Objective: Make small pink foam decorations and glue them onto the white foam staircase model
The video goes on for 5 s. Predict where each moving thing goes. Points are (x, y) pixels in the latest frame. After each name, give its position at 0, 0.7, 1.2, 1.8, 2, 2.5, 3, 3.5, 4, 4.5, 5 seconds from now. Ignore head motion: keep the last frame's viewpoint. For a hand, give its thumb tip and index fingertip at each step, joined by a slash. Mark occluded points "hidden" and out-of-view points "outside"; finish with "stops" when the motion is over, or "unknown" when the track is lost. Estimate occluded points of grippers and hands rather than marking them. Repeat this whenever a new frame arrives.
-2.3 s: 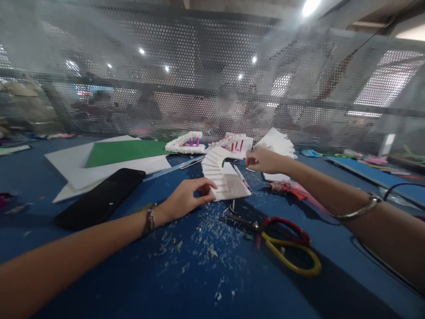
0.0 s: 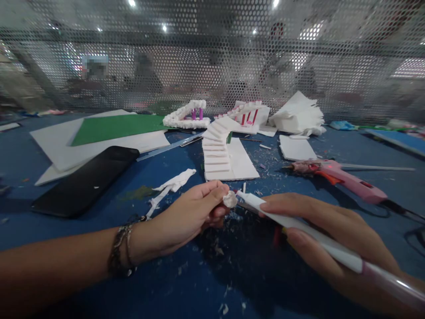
white and pink marker pen: (329, 245) (317, 256) (324, 255) (326, 242) (324, 241) (331, 231) (328, 230) (323, 239) (323, 247) (325, 239) (321, 243)
right hand: (275, 230)/(253, 212) (268, 248)/(242, 224) (269, 246)/(242, 227) (274, 242)/(249, 221) (273, 244)/(249, 222) (277, 227)/(254, 212) (273, 223)/(251, 206) (268, 240)/(246, 214) (270, 247)/(247, 219) (269, 234)/(249, 215) (268, 236)/(248, 214)

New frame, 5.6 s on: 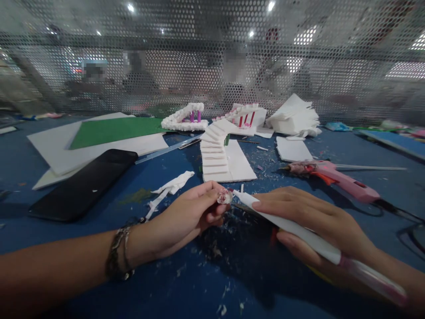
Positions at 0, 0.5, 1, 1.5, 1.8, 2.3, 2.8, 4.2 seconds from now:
white and pink marker pen: (317, 245) (320, 243) (324, 249) (324, 250) (322, 252) (325, 254) stops
left hand: (219, 192)/(216, 204) (217, 191)/(225, 197) (221, 191)/(220, 198) (229, 191)/(222, 199) (227, 191)/(222, 199) (224, 192)/(222, 199) (226, 193)/(222, 201) (223, 193)/(220, 200)
right hand: (265, 236)/(244, 215) (271, 237)/(249, 214) (267, 238)/(240, 220) (267, 244)/(242, 224) (269, 246)/(245, 225) (266, 243)/(243, 224) (270, 246)/(244, 224) (271, 246)/(246, 227)

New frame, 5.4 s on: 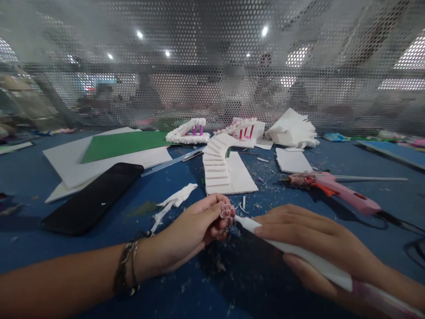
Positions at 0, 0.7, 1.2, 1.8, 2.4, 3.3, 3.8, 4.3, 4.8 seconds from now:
white and pink marker pen: (325, 269) (331, 273) (320, 279) (328, 282) (331, 277) (336, 271) (340, 274) (335, 276) (333, 276)
right hand: (276, 253)/(248, 241) (277, 252)/(248, 244) (271, 263)/(244, 249) (271, 263)/(243, 249) (276, 259)/(248, 244) (284, 252)/(256, 236) (287, 253)/(258, 241) (282, 257)/(253, 242) (280, 259)/(253, 240)

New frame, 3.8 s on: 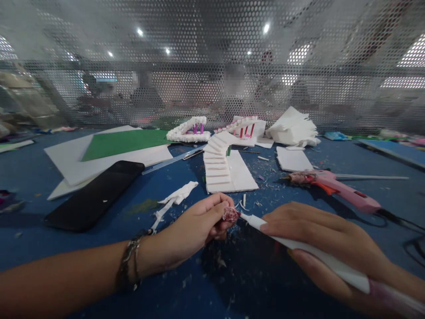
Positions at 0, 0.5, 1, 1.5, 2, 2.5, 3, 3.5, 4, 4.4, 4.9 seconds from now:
white and pink marker pen: (339, 269) (333, 270) (332, 270) (333, 272) (333, 281) (334, 280) (333, 274) (338, 276) (340, 279) stops
right hand: (286, 248)/(257, 237) (281, 253)/(253, 238) (279, 254)/(253, 236) (279, 255)/(251, 240) (273, 263)/(246, 246) (275, 263)/(247, 244) (281, 253)/(253, 237) (282, 257)/(254, 243) (283, 254)/(254, 244) (282, 257)/(252, 246) (283, 258)/(254, 244)

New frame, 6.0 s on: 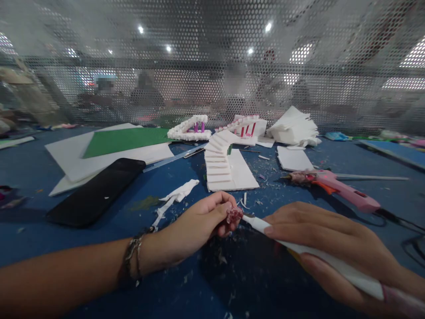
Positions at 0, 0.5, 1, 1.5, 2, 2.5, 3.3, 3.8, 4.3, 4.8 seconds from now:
white and pink marker pen: (349, 273) (347, 278) (348, 276) (338, 279) (347, 279) (347, 279) (356, 278) (356, 282) (353, 282) (337, 281)
right hand: (289, 254)/(260, 239) (287, 257)/(256, 243) (284, 254)/(256, 242) (281, 261)/(254, 247) (286, 257)/(255, 243) (287, 255)/(257, 241) (293, 252)/(262, 242) (293, 254)/(261, 242) (291, 253)/(261, 242) (281, 261)/(253, 245)

